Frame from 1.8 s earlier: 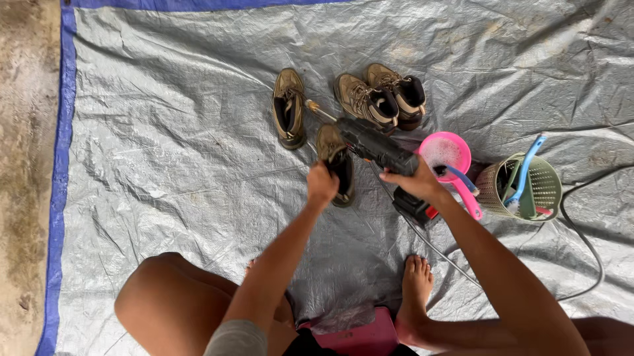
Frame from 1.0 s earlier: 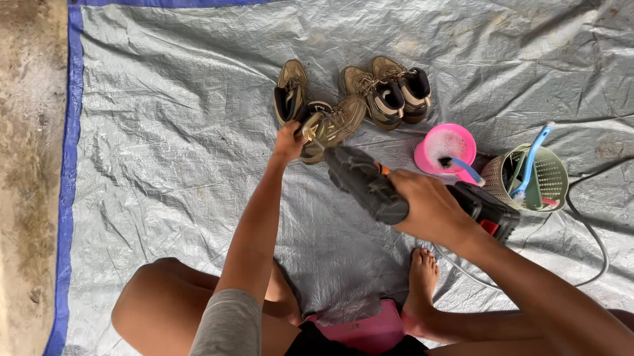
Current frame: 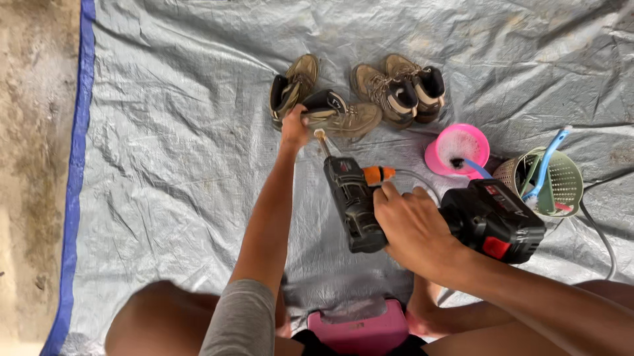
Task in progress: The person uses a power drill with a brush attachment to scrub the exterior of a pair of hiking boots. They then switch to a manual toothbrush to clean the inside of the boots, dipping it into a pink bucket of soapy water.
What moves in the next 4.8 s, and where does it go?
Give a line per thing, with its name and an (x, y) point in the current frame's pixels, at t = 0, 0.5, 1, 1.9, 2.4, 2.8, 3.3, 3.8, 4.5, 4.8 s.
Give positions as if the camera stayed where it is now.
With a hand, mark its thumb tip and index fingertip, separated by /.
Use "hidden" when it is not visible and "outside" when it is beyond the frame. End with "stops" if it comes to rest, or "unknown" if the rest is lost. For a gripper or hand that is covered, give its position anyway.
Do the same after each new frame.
black cordless pressure washer gun: (408, 210) (398, 209) (412, 217) (419, 213) (437, 208) (424, 211) (410, 209) (419, 203) (439, 202) (429, 202)
left hand: (306, 117)/(306, 109) (310, 113)/(311, 107) (306, 109)/(307, 100) (307, 112)/(306, 108) (319, 120)/(320, 96) (323, 112)/(318, 106) (317, 108)/(315, 95) (320, 124)/(322, 84) (314, 127)/(323, 89) (308, 121)/(323, 88)
right hand: (394, 240)/(384, 210) (385, 239)/(376, 204) (399, 237)/(393, 216) (410, 234)/(399, 211) (421, 236)/(416, 201) (414, 237)/(403, 208) (400, 233)/(393, 207) (410, 226)/(402, 198) (426, 225)/(420, 203) (419, 224)/(409, 205)

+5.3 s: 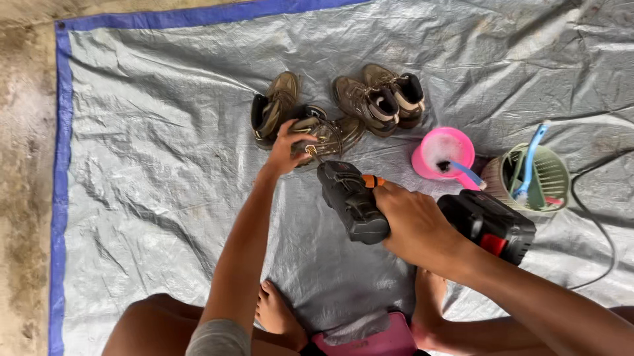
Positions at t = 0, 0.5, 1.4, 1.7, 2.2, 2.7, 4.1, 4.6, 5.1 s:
black cordless pressure washer gun: (401, 211) (405, 207) (392, 212) (390, 212) (410, 231) (408, 236) (416, 221) (426, 216) (394, 232)
left hand: (310, 156)/(315, 140) (303, 156)/(313, 144) (293, 134)/(305, 136) (297, 132)/(307, 138) (282, 120)/(299, 116) (290, 124)/(298, 116) (303, 147)/(300, 120) (298, 146)/(301, 118) (311, 153)/(294, 107)
right hand: (393, 236)/(379, 208) (399, 233)/(385, 210) (391, 233)/(370, 215) (396, 231)/(372, 216) (402, 276)/(385, 229) (395, 258)/(389, 241) (415, 247)/(396, 220) (415, 242)/(405, 213) (391, 253)/(372, 232)

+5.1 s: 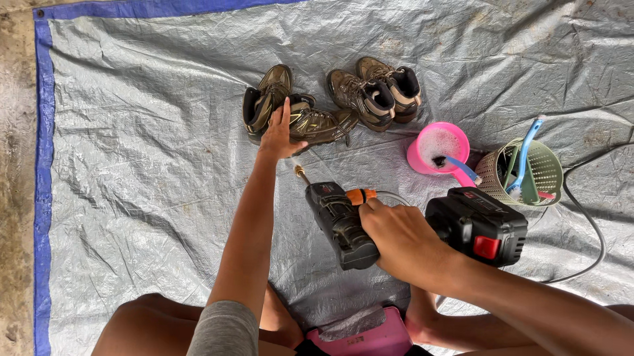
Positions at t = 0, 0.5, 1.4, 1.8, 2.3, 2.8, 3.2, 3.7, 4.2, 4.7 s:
black cordless pressure washer gun: (391, 225) (396, 221) (405, 224) (407, 223) (409, 221) (408, 219) (427, 209) (432, 208) (436, 207) (428, 205)
left hand: (306, 145)/(288, 98) (303, 155)/(309, 111) (302, 139)/(289, 120) (300, 137)/(286, 120) (299, 136)/(284, 120) (301, 129)/(285, 119) (301, 135)/(283, 127) (306, 140)/(315, 120) (305, 153)/(315, 121) (305, 155)/(316, 124)
right hand: (388, 247)/(369, 226) (390, 243)/(374, 220) (401, 245)/(381, 223) (401, 240)/(385, 221) (404, 238)/(386, 217) (400, 238)/(386, 215) (410, 234)/(403, 205) (419, 233)/(409, 203) (419, 230)/(411, 201) (416, 228)/(405, 200)

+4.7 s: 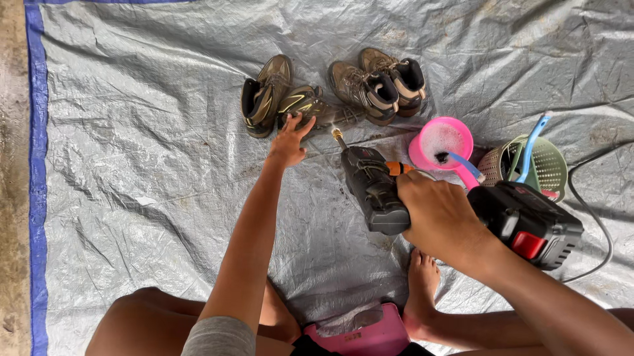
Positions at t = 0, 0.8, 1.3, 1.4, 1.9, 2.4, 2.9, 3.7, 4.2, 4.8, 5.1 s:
black cordless pressure washer gun: (431, 205) (427, 207) (432, 205) (417, 209) (422, 208) (436, 205) (429, 202) (414, 211) (428, 209) (438, 198) (433, 199)
brown hiking boot with yellow stripes: (312, 109) (315, 110) (315, 111) (313, 111) (311, 108) (312, 109) (309, 118) (313, 123) (318, 128) (313, 136) (314, 130)
left hand: (305, 150)/(316, 118) (301, 152)/(317, 118) (299, 153)/(316, 116) (303, 156)/(315, 116) (285, 150)/(315, 116) (298, 155)/(316, 117) (309, 147)/(297, 112) (300, 148)/(308, 125) (299, 154)/(311, 143) (320, 153)/(322, 127) (331, 147)/(327, 136)
right hand: (418, 228)/(407, 199) (412, 235)/(405, 201) (418, 226)/(408, 198) (401, 233)/(392, 204) (412, 227)/(399, 202) (423, 227)/(410, 199) (413, 217)/(403, 192) (386, 227)/(386, 209) (407, 223)/(396, 202) (418, 213)/(412, 191) (415, 214)/(403, 192)

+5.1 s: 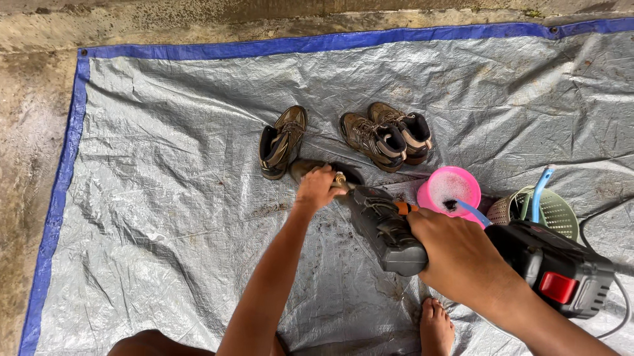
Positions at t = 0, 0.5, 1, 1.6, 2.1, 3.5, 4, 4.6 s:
black cordless pressure washer gun: (446, 245) (446, 253) (455, 251) (446, 253) (455, 254) (475, 240) (460, 241) (444, 256)
brown hiking boot with yellow stripes: (326, 175) (337, 172) (340, 172) (348, 164) (347, 158) stops
left hand: (342, 191)/(338, 181) (321, 208)/(314, 174) (320, 197)/(314, 172) (317, 187)/(323, 160) (316, 182)/(324, 162) (316, 182)/(323, 166) (317, 180)/(324, 165) (306, 178)/(323, 161)
right hand: (429, 260)/(416, 237) (412, 273)/(402, 229) (428, 267)/(420, 240) (410, 267)/(401, 237) (412, 266)/(413, 238) (464, 252)/(445, 231) (449, 259)/(432, 235) (420, 269)/(418, 255)

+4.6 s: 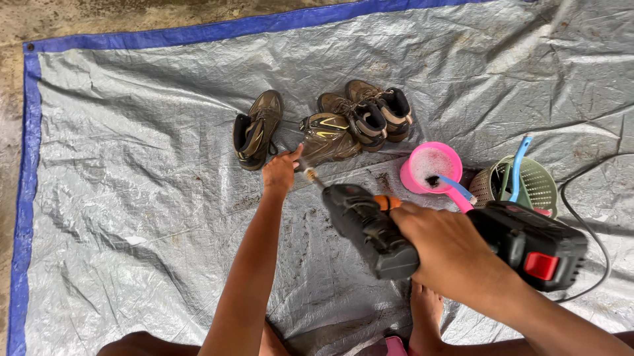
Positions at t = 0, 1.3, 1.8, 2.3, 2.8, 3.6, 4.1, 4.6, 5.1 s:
black cordless pressure washer gun: (426, 237) (431, 236) (448, 228) (461, 222) (456, 226) (450, 221) (429, 227) (433, 219) (444, 212)
right hand: (403, 252)/(401, 238) (425, 255)/(408, 232) (439, 243)/(424, 225) (453, 235)/(436, 218) (449, 241)/(432, 222) (441, 234)/(427, 218) (423, 247)/(402, 221) (423, 232)/(408, 208) (430, 223)/(424, 209)

